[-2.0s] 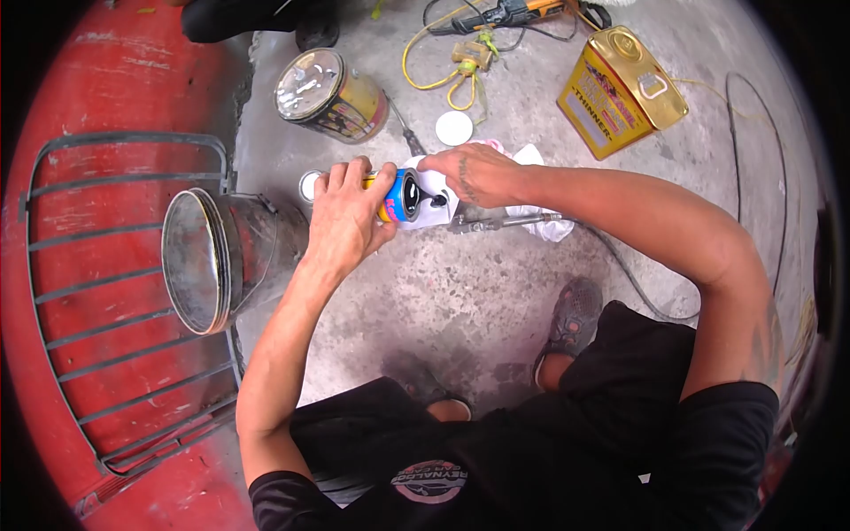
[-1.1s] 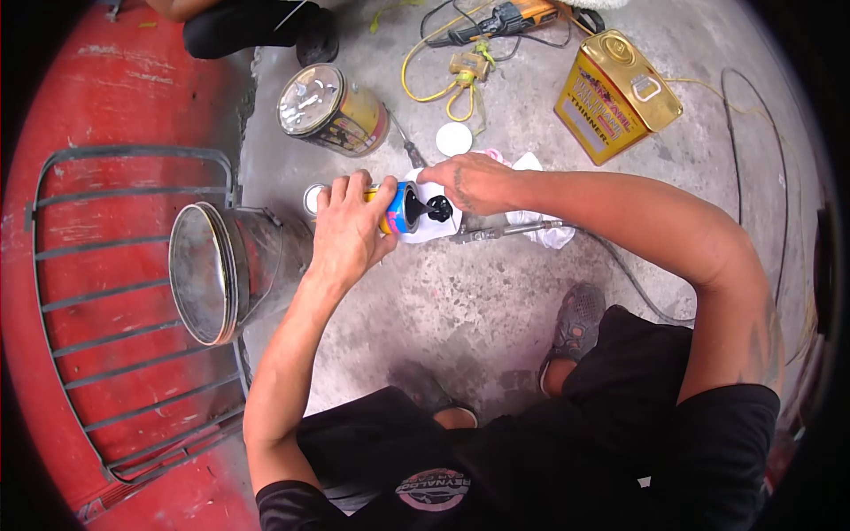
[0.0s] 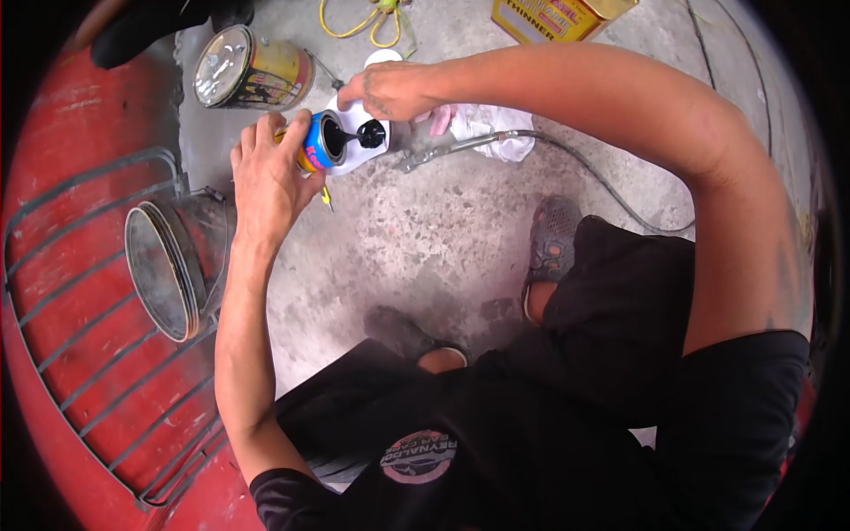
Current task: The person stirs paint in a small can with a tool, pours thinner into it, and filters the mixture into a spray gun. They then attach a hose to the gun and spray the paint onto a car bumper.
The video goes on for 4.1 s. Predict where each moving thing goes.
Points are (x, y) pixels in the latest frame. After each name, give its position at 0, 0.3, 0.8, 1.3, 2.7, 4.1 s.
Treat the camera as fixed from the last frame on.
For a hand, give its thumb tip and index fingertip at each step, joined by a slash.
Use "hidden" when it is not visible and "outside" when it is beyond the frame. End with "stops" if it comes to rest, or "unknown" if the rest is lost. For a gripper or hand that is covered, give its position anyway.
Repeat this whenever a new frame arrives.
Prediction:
small blue and yellow paint can: (313, 141) (315, 140) (314, 140) (316, 139) (313, 136) (292, 135)
left hand: (308, 167)/(307, 109) (307, 167)/(306, 108) (310, 165)/(307, 110) (308, 166)/(307, 107) (306, 161)/(304, 110) (307, 159)/(265, 114)
right hand: (370, 111)/(343, 107) (370, 103)/(340, 104) (371, 102)/(343, 102) (372, 99)/(342, 101) (372, 96)/(343, 99) (376, 93)/(344, 102)

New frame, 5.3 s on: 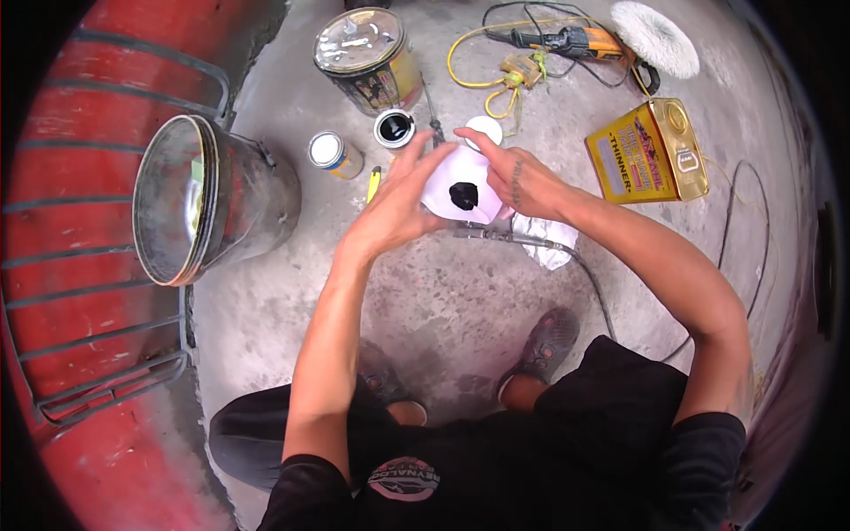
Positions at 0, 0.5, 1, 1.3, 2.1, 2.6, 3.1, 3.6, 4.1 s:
small blue and yellow paint can: (396, 133) (396, 133) (396, 133) (396, 133) (396, 133) (383, 127) (404, 176) (434, 182) (440, 184)
white filter cloth: (462, 189) (458, 164) (449, 165) (454, 165) (452, 193) (450, 193) (456, 192) (460, 198) (459, 201)
left hand: (443, 212)/(450, 145) (442, 174)/(432, 163) (440, 176)/(445, 146) (443, 179)/(449, 148) (404, 154)/(362, 139) (410, 144)/(380, 113) (397, 201)/(400, 142) (409, 200)/(446, 150) (410, 195)/(458, 154)
right hand: (500, 173)/(462, 130) (495, 157)/(483, 138) (493, 181)/(475, 142) (499, 184)/(480, 125) (480, 172)/(470, 162) (480, 171)/(482, 169) stops

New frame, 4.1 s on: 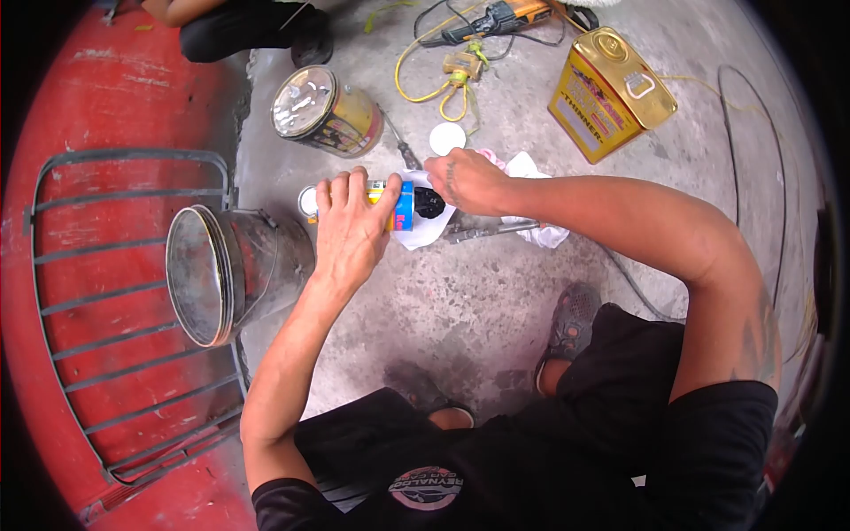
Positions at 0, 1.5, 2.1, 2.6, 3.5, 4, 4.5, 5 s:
small blue and yellow paint can: (392, 206) (396, 203) (394, 207) (393, 211) (376, 210) (351, 168) (366, 161) (366, 161)
left hand: (376, 222)/(398, 174) (385, 215)/(416, 181) (385, 220)/(412, 184) (378, 225)/(412, 179) (377, 235)/(371, 181) (383, 172)/(350, 153) (401, 223)/(366, 166) (412, 205)/(406, 182)

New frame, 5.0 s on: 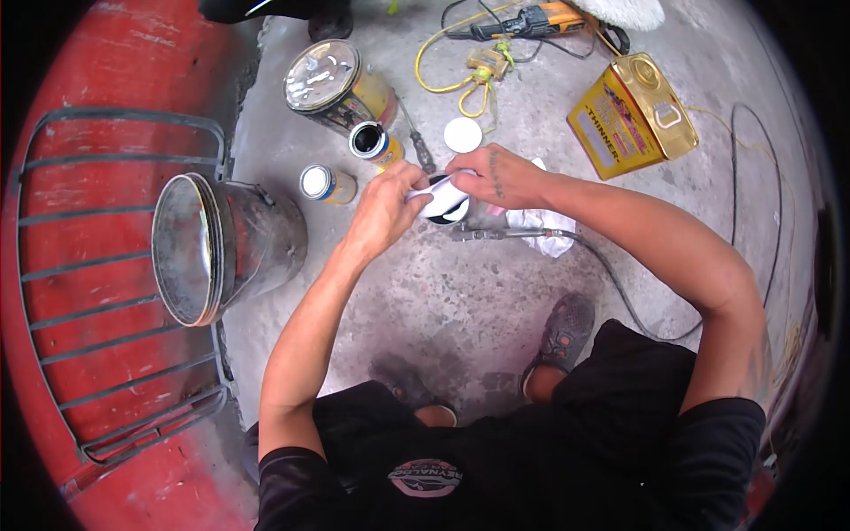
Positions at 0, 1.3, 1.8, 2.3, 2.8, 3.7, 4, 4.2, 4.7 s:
white filter cloth: (442, 196) (365, 128) (358, 130) (362, 135) (366, 131) (350, 138) stops
metal spray gun with cup: (458, 223) (454, 215) (456, 215) (456, 214) (455, 214) (439, 219) (464, 243) (471, 247) (516, 226)
dark air hose: (620, 289) (620, 289) (620, 289) (620, 289) (620, 289) (620, 289) (589, 239) (595, 243) (665, 240)
left hand: (428, 199)/(424, 174) (348, 129)/(356, 124) (337, 129)/(340, 124) (336, 134)/(339, 129) (364, 132)/(356, 115) (445, 184)/(433, 138) (456, 141)/(466, 113) (456, 150)/(476, 127) (456, 137)/(460, 93)
right hand: (455, 190)/(452, 179) (471, 188)/(451, 168) (471, 186)/(452, 169) (472, 188)/(451, 172) (472, 189)/(451, 168) (499, 241)/(476, 223) (511, 252)/(482, 228) (520, 257)/(492, 231) (587, 253)/(548, 222)

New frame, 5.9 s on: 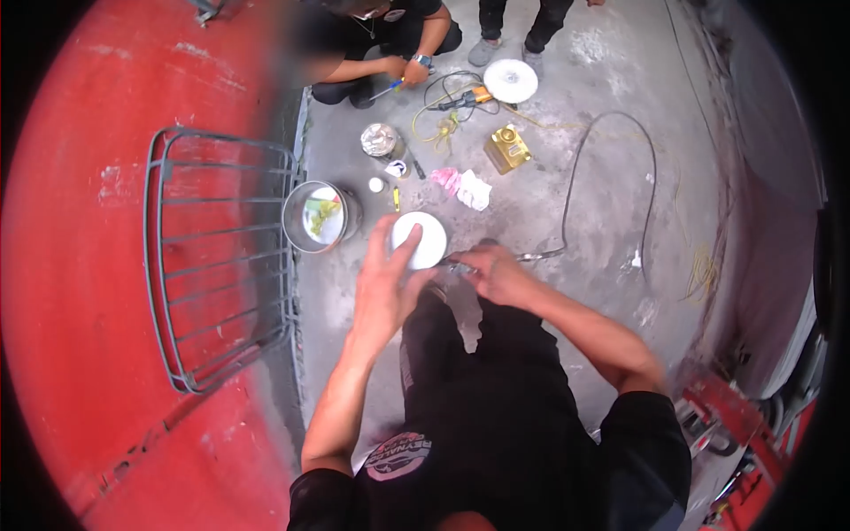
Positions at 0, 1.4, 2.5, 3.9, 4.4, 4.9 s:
metal spray gun with cup: (448, 260) (387, 492) (302, 451) (298, 434) (295, 428) (292, 424)
round white cup lid: (418, 240) (356, 507) (288, 426) (283, 436) (277, 431) (274, 427)
dark air hose: (563, 236) (420, 454) (352, 432) (324, 448) (317, 436) (313, 431)
left hand: (431, 275)/(416, 228) (371, 508)/(337, 530) (359, 435)/(357, 446) (298, 418)/(295, 414) (296, 410)/(293, 406) (295, 405)/(291, 402)
right hand: (469, 273)/(452, 256) (393, 492)/(371, 492) (308, 453)/(302, 453) (302, 433)/(301, 429) (299, 427)/(299, 422) (296, 423)/(296, 418)

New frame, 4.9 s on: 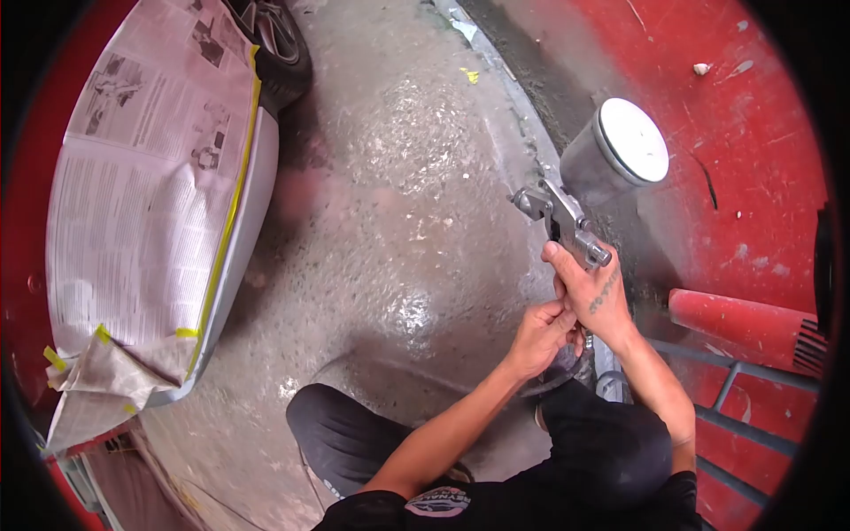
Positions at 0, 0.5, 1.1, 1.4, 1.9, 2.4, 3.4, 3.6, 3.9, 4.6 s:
metal spray gun with cup: (564, 212) (584, 213) (574, 220) (565, 231) (559, 242) (566, 231) (549, 220) (542, 222) (534, 225) (527, 261)
round white cup lid: (634, 139) (654, 151) (628, 151) (606, 164) (582, 183) (601, 178) (601, 148) (592, 150) (574, 151) (513, 181)
dark air hose: (432, 372) (447, 377) (482, 380) (520, 378) (521, 385) (512, 384) (448, 367) (447, 367) (444, 358) (488, 360)
left hand: (570, 305)/(584, 309) (579, 307)/(588, 316) (583, 309)/(587, 310) (558, 257)/(571, 236) (559, 263)/(582, 249) (570, 260)/(582, 237) (564, 300)/(576, 306) (561, 299)/(569, 296) (522, 288)/(520, 272) (550, 224)/(532, 144)
right hand: (548, 244)/(554, 255) (567, 238)/(566, 254) (564, 246)/(562, 238) (563, 258)/(563, 236) (555, 283)/(547, 255) (556, 273)/(552, 252) (538, 247)/(542, 250) (535, 247)/(538, 242) (532, 250)/(531, 231) (517, 277)/(500, 242)

